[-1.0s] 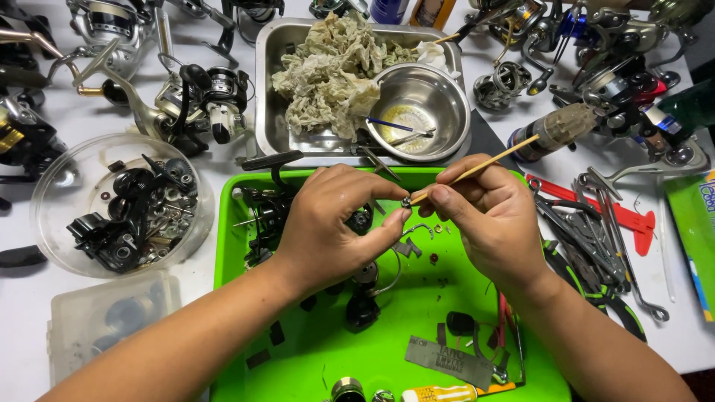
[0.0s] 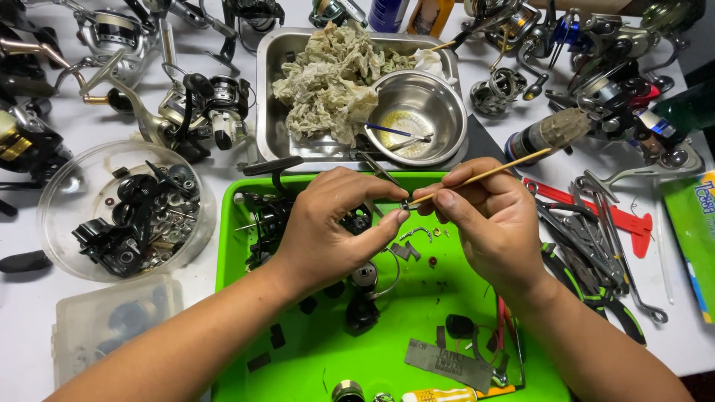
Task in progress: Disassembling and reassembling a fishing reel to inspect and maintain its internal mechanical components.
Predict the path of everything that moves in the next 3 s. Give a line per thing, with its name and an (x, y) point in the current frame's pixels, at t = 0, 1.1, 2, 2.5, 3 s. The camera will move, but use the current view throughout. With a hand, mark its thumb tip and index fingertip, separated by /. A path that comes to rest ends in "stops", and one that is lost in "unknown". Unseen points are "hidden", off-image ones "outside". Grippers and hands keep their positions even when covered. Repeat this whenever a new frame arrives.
thin wooden skewer: (480, 176) (549, 145) (409, 324) stops
small metal bearing: (406, 205) (389, 192) (392, 202) (402, 189) (412, 178)
left hand: (405, 213)/(402, 200) (387, 198)/(387, 184) (393, 210)/(391, 198) (392, 207)/(392, 197) (356, 145)/(370, 120)
right hand: (440, 194)/(449, 184) (506, 172)/(513, 115) (421, 223)/(424, 197) (393, 198)/(388, 187) (407, 190)/(414, 170)

